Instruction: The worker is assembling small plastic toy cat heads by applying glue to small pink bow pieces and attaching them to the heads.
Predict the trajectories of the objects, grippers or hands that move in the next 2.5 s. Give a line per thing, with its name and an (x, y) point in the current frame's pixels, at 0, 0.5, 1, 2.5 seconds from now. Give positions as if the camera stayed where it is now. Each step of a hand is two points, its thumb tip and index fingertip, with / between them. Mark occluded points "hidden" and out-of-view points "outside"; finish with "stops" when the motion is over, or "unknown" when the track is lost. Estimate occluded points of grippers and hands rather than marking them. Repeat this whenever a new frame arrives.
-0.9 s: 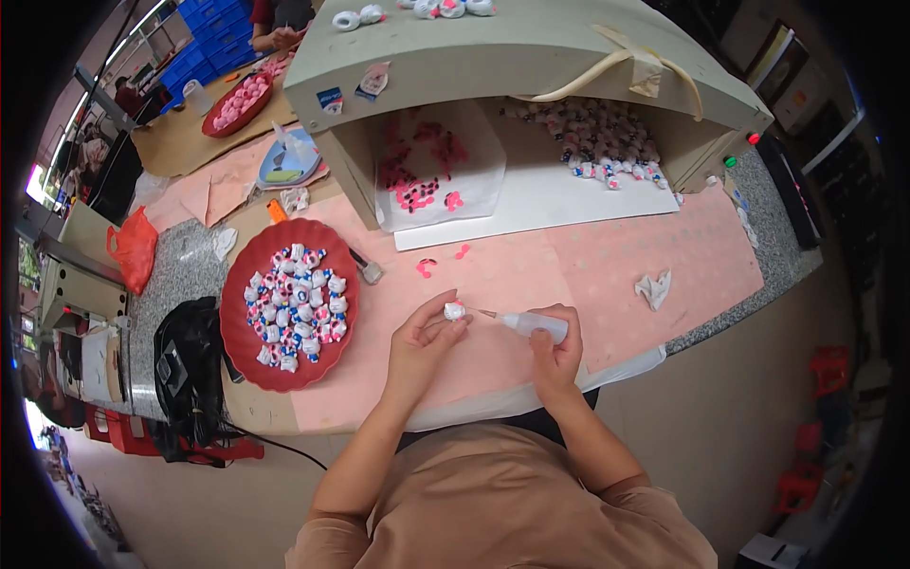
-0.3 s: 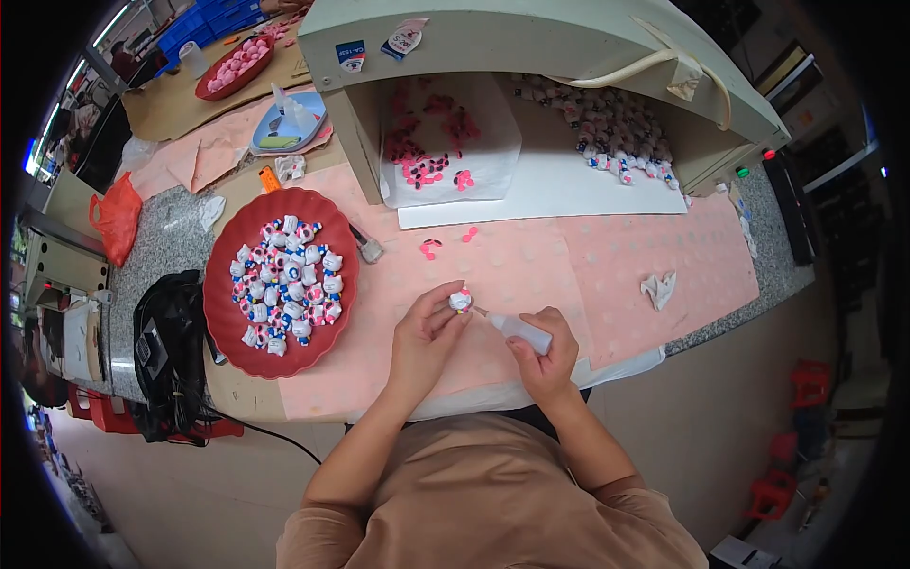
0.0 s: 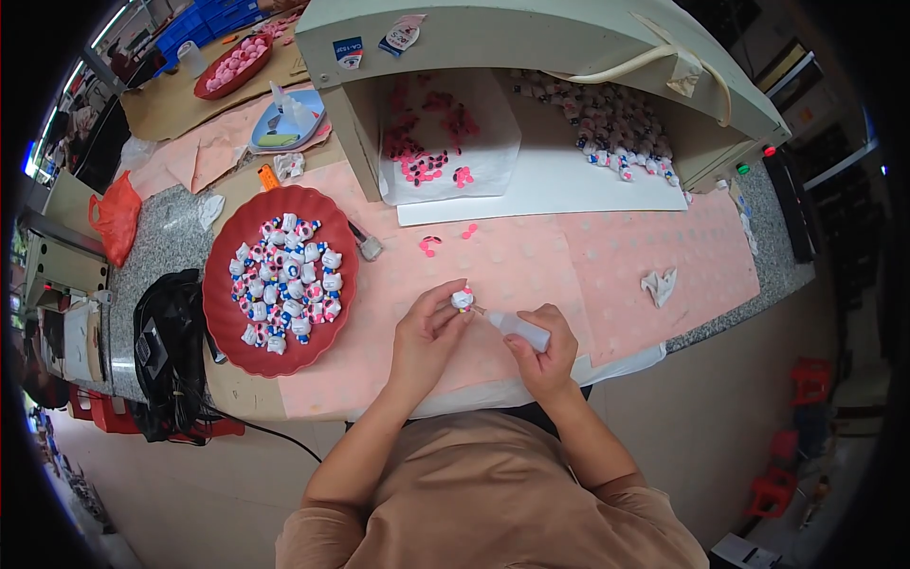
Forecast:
white toy cat head: (464, 299) (461, 300) (461, 298) (419, 304)
translucent glue bottle: (522, 330) (523, 331) (525, 330) (480, 235)
left hand: (466, 318)/(461, 284) (467, 318)/(460, 283) (465, 317)/(459, 288) (420, 323)/(414, 292)
right hand: (498, 338)/(523, 314) (501, 337)/(523, 318) (505, 335)/(527, 316) (471, 246)/(475, 231)

